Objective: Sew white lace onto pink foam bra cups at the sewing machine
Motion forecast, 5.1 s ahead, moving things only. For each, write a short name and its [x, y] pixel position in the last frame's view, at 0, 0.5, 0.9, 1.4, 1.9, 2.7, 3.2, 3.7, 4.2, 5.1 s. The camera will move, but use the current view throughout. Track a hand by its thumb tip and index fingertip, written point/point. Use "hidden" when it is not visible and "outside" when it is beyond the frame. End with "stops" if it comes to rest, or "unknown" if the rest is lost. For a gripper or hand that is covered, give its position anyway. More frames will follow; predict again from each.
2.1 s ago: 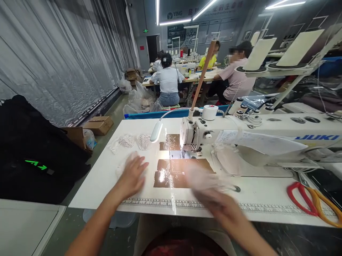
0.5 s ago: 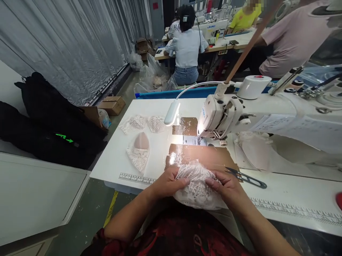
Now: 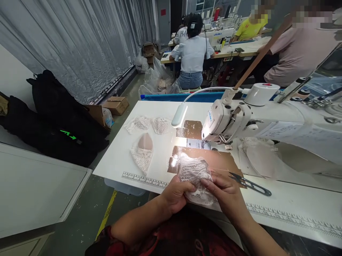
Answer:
pink foam bra cup with white lace: [196, 180] [193, 186] [191, 191] [193, 193] [194, 194] [184, 149] [189, 156] [188, 149] [188, 146] [138, 151]
left hand: [199, 190]/[202, 174] [185, 196]/[178, 195] [192, 194]/[194, 184] [194, 186]/[192, 184] [200, 185]/[194, 186] [193, 150]/[190, 154] [201, 157]/[202, 157] [201, 151]/[204, 149] [198, 148]/[203, 144] [160, 126]/[162, 125]

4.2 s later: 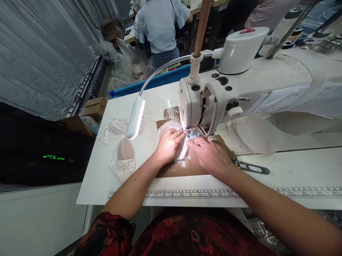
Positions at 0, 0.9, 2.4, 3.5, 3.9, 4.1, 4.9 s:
pink foam bra cup with white lace: [173, 140] [118, 164] stops
pink foam bra cup with white lace: [124, 159] [124, 159] [211, 161] [187, 188] [186, 181] [189, 189] [187, 197]
left hand: [183, 141]/[187, 134] [134, 128]/[137, 124] [151, 195]/[145, 163] [164, 200]/[164, 189] [161, 196]/[177, 180] [184, 221]/[184, 195] [180, 216]/[179, 197]
right hand: [199, 149]/[189, 144] [198, 149]/[189, 145] [192, 211]/[193, 207] [190, 186]/[188, 189] [189, 193]/[193, 196] [189, 190]/[194, 192] [183, 193]/[189, 201]

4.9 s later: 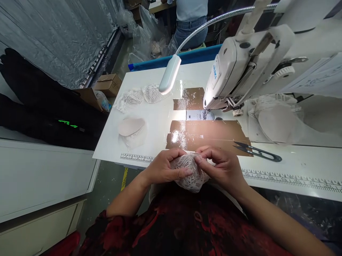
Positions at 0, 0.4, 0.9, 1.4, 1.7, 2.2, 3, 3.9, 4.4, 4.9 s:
pink foam bra cup with white lace: [191, 171] [192, 170] [187, 168] [182, 124] [184, 125] [184, 123] [185, 121] [194, 146] [188, 142] [186, 136]
left hand: [191, 173]/[190, 162] [193, 160]/[193, 158] [184, 140]/[179, 145] [196, 125]/[194, 130] [207, 134]/[201, 136] [203, 124]/[204, 122] [198, 120]/[202, 114] [203, 134]/[204, 130] [195, 130]/[204, 120] [192, 128]/[203, 123]
right hand: [196, 157]/[200, 164] [198, 155]/[202, 162] [206, 147]/[205, 149] [219, 129]/[212, 130] [211, 133]/[206, 134] [214, 128]/[205, 123] [218, 130]/[205, 126] [212, 131]/[204, 128] [213, 129]/[206, 126] [215, 129]/[207, 128]

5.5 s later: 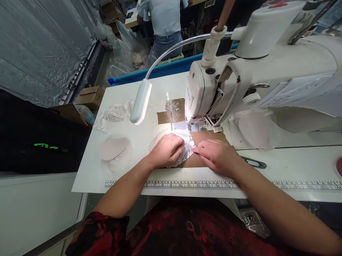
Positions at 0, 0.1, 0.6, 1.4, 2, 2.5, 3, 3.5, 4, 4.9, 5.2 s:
pink foam bra cup with white lace: [174, 147] [174, 147] [173, 146] [172, 145] [172, 145] [173, 141] [171, 132] [171, 127] [169, 126] [176, 148] [176, 147]
left hand: [182, 147]/[181, 150] [182, 147]/[181, 149] [186, 153]/[193, 150] [186, 153]/[193, 147] [183, 151]/[191, 142] [179, 143]/[190, 137] [182, 139]/[190, 135] [181, 135]/[189, 130] [179, 132]/[186, 126] [187, 139]/[190, 132] [186, 142]/[190, 135]
right hand: [201, 152]/[193, 151] [201, 153]/[194, 152] [203, 155]/[200, 156] [203, 151]/[195, 151] [203, 151]/[196, 152] [199, 146]/[195, 148] [198, 143]/[190, 139] [199, 140]/[189, 133] [199, 140]/[189, 135] [196, 143]/[190, 141] [199, 143]/[190, 139]

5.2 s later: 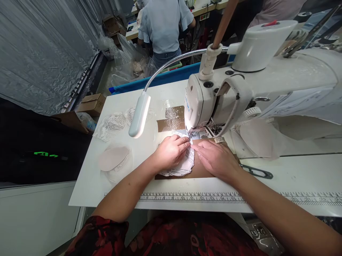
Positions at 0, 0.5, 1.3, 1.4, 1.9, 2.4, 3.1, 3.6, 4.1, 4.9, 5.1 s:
pink foam bra cup with white lace: [177, 156] [175, 150] [174, 141] [174, 140] [173, 139] [173, 139] [173, 139] [174, 137] stops
left hand: [187, 151]/[191, 143] [184, 150]/[190, 143] [186, 149]/[190, 143] [185, 147]/[190, 142] [187, 154]/[189, 145] [186, 154]/[190, 148] [183, 152]/[192, 147] [184, 153]/[190, 147] [184, 153]/[187, 149] [184, 153]/[190, 151] [187, 151]/[190, 148]

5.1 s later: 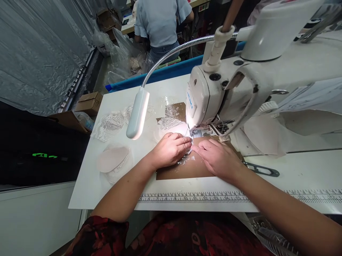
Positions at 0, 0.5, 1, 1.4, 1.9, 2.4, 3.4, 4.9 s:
pink foam bra cup with white lace: [115, 164] [115, 164] [115, 164] [115, 164] [115, 164] [115, 164] [123, 181] [186, 162]
pink foam bra cup with white lace: [174, 134] [174, 133] [173, 133] [172, 130] [169, 129] [161, 129] stops
left hand: [189, 150]/[192, 146] [188, 147]/[191, 140] [188, 153]/[192, 148] [187, 148]/[190, 142] [180, 139]/[182, 131] [154, 123]/[148, 114] [119, 170]/[120, 165] [182, 145]/[185, 144]
right hand: [203, 152]/[193, 149] [204, 146]/[195, 140] [204, 149]/[193, 145] [202, 147]/[191, 139] [201, 147]/[191, 141] [200, 147]/[192, 141] [201, 148]/[192, 142] [198, 153]/[195, 148]

